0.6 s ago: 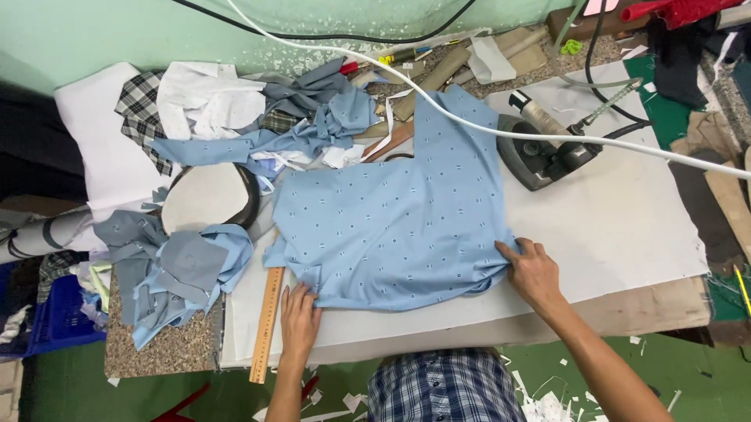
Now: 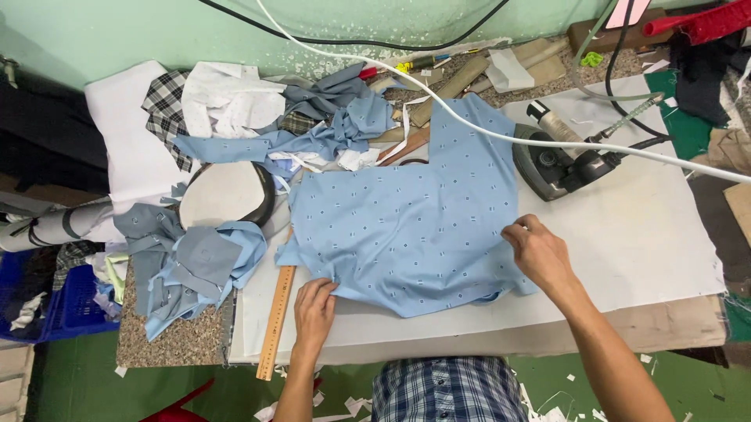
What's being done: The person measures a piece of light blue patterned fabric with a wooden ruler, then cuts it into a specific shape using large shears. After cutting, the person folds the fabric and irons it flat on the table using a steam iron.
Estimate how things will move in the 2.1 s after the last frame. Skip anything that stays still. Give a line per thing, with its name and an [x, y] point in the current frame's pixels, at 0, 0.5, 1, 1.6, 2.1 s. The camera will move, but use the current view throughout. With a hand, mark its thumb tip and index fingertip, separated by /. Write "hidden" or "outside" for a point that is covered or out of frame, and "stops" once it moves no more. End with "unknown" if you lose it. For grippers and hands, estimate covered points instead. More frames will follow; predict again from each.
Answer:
large light blue patterned fabric: [411, 229] [414, 223] [394, 219] [239, 91] [259, 122]
small light blue patterned fabric piece: hidden hidden [481, 273] [455, 269] [489, 292]
left hand: [332, 294]/[333, 284] [313, 300]/[305, 297] [380, 311]/[374, 278] [322, 191]/[307, 153] [403, 262]/[401, 260]
right hand: [506, 238]/[503, 235] [432, 298]/[422, 270] [441, 321]/[409, 293] [490, 290]/[490, 281] [513, 265]/[519, 252]

